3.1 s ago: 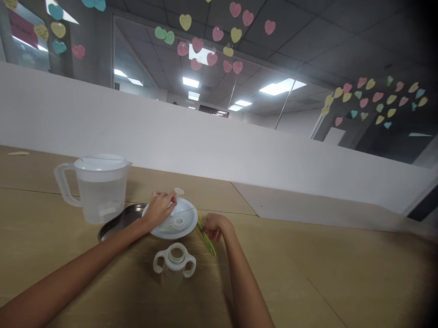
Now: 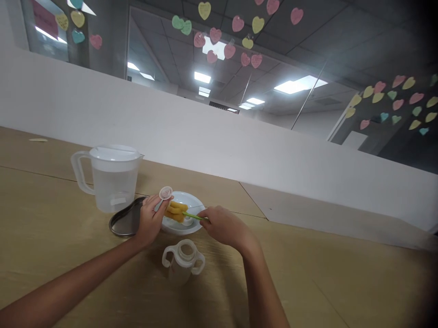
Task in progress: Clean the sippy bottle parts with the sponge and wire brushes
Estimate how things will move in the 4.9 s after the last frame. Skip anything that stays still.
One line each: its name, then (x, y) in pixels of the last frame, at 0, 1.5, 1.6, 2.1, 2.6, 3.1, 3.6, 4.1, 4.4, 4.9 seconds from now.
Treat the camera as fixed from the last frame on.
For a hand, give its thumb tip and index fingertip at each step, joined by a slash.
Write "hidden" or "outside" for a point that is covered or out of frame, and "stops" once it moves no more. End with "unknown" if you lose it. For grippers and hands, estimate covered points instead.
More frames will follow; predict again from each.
yellow sponge brush with green handle: (188, 215) (199, 205) (199, 205) (194, 197) (183, 198) (198, 185) (190, 186) (193, 183) (178, 195) (192, 186)
clear straw with round top and white weight: (163, 199) hidden hidden (136, 223) stops
clear dome bottle cap: hidden hidden hidden (165, 189) (161, 191) (160, 179) (163, 184) (162, 185) (155, 184) (161, 186)
left hand: (168, 200)/(173, 200) (166, 206)/(165, 209) (167, 208)/(165, 211) (173, 193)/(168, 173) (164, 176)/(176, 184) (168, 184)/(164, 166) (173, 192)/(166, 164) (171, 190)/(163, 159) stops
right hand: (203, 221)/(200, 230) (214, 213)/(214, 225) (214, 212)/(213, 224) (208, 206)/(204, 217) (201, 205)/(196, 218) (212, 197)/(208, 201) (206, 200)/(203, 212) (210, 198)/(205, 207) (201, 206)/(195, 219) (209, 201)/(207, 213)

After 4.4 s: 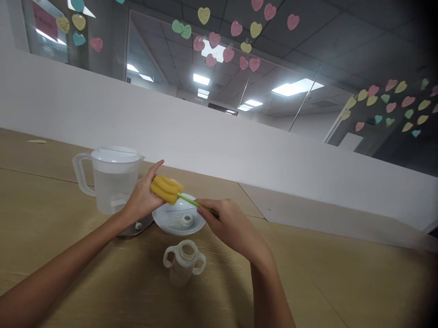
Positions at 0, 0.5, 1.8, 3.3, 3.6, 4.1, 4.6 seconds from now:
yellow sponge brush with green handle: (180, 196) (193, 187) (191, 188) (190, 189) (189, 189) (192, 198) (191, 193)
clear dome bottle cap: (157, 185) (164, 187) (151, 194) (149, 205) (149, 205) hidden hidden
clear silicone nipple: (175, 220) (175, 220) (175, 220) (175, 220) (175, 220) (171, 195) (174, 191)
left hand: (173, 194)/(164, 160) (171, 191)/(162, 163) (154, 196)/(156, 184) (180, 223)/(172, 230) (181, 223)/(171, 231) (174, 198)/(170, 197) (173, 193)/(171, 190)
right hand: (202, 206)/(196, 219) (210, 201)/(208, 213) (211, 201)/(205, 215) (209, 202)/(203, 213) (208, 202)/(205, 217) (210, 207)/(209, 219) (209, 204)/(207, 215)

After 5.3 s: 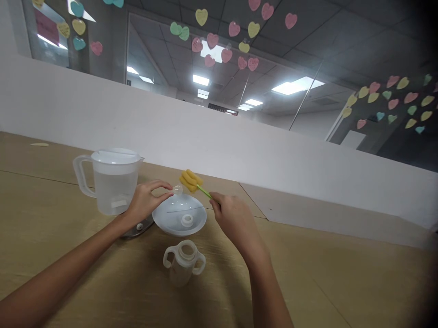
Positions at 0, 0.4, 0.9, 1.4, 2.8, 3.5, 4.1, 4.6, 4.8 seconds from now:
yellow sponge brush with green handle: (199, 187) (196, 187) (197, 188) (206, 187) (198, 184) (194, 187) (185, 189) (189, 188) (189, 189)
clear silicone nipple: (177, 190) (176, 190) (176, 188) (173, 187) (173, 185) (167, 187) (162, 183) (131, 221) (128, 223)
left hand: (173, 193)/(171, 191) (173, 192)/(169, 188) (171, 190)/(167, 188) (171, 187)/(165, 187) (169, 186)/(166, 182) (166, 188)/(157, 163) (161, 189)/(164, 173) (135, 212)/(140, 211) (134, 210)/(138, 210)
right hand: (215, 201)/(213, 210) (214, 202)/(211, 212) (215, 205)/(212, 213) (220, 203)/(217, 210) (214, 202)/(209, 208) (208, 204)/(205, 211) (201, 205)/(198, 213) (205, 203)/(203, 213) (206, 204)/(204, 213)

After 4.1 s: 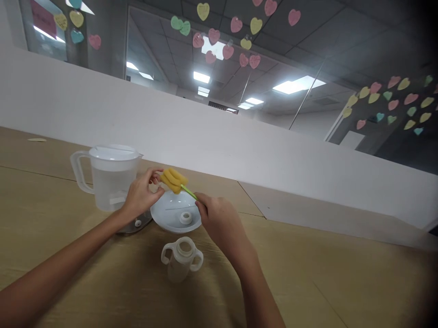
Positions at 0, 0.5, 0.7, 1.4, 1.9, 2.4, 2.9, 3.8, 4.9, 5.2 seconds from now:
yellow sponge brush with green handle: (183, 187) (188, 185) (188, 186) (192, 184) (193, 183) (191, 185) (186, 188) (193, 185) (200, 177) (189, 185)
clear silicone nipple: (161, 180) (130, 218) (127, 219) (127, 219) (127, 219) hidden hidden hidden hidden hidden
white screw collar ring: (185, 217) (185, 217) (185, 217) (185, 216) (182, 206) (170, 184) (163, 181) (168, 183) (171, 167) (168, 168)
left hand: (160, 186)/(163, 170) (133, 208)/(139, 208) (133, 207)/(137, 207) (185, 223)/(186, 223) (186, 219)/(185, 218) (172, 190)/(173, 192) (170, 186)/(170, 163) (172, 189)/(172, 158) (172, 175)/(168, 173) (166, 167)/(166, 167)
right hand: (200, 203)/(197, 211) (204, 201)/(202, 211) (205, 201)/(202, 210) (208, 200)/(203, 204) (208, 199)/(204, 204) (206, 200)/(202, 206) (202, 204)/(197, 214) (210, 201)/(206, 211) (212, 193)/(210, 205) (205, 199)/(204, 214)

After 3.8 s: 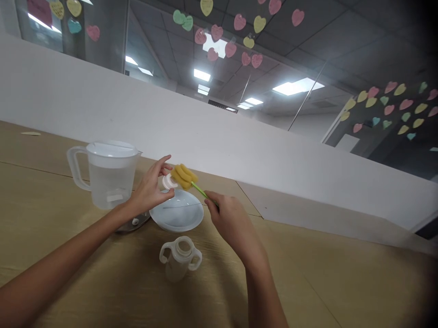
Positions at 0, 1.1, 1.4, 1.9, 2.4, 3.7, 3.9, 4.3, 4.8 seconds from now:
yellow sponge brush with green handle: (193, 184) (201, 177) (190, 184) (194, 188) (189, 182) (195, 180) (193, 180) (196, 179) (207, 166)
clear sippy bottle with two handles: (180, 258) (180, 258) (180, 258) (180, 258) (180, 258) (180, 258) (180, 258) (181, 257) (184, 219)
white screw collar ring: (169, 182) (173, 166) (169, 167) (173, 175) (166, 174) (126, 213) (123, 218) stops
left hand: (172, 188)/(172, 157) (172, 174)/(168, 172) (166, 166)/(166, 166) (177, 180)/(174, 167) (173, 180)/(169, 165) (128, 217)/(130, 211) (128, 221)/(133, 212) (188, 260)/(191, 241) (186, 236)/(194, 208)
right hand: (210, 201)/(206, 211) (213, 193)/(210, 204) (206, 199)/(204, 214) (212, 201)/(208, 215) (209, 198)/(206, 212) (211, 197)/(212, 210) (210, 198)/(210, 210) (213, 196)/(213, 209) (220, 188)/(213, 187)

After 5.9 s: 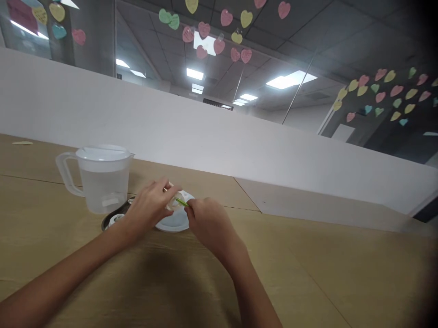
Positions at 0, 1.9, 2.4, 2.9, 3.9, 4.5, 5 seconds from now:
yellow sponge brush with green handle: (179, 200) hidden (200, 225) (200, 220) (200, 220) (200, 220) hidden
clear sippy bottle with two handles: (166, 200) (189, 254) (185, 256) stops
clear straw with round top and white weight: (128, 219) (128, 219) (131, 217) (132, 217) (163, 194) (167, 197) (168, 203)
thin wire straw brush: (169, 205) (169, 205) (169, 205) (169, 205) (169, 199) (194, 193) (190, 201)
left hand: (167, 202)/(177, 192) (198, 261)/(203, 233) (173, 210)/(173, 204) (139, 213)/(138, 215) (163, 192)/(160, 193) (167, 192)/(168, 195) (169, 197)/(172, 201)

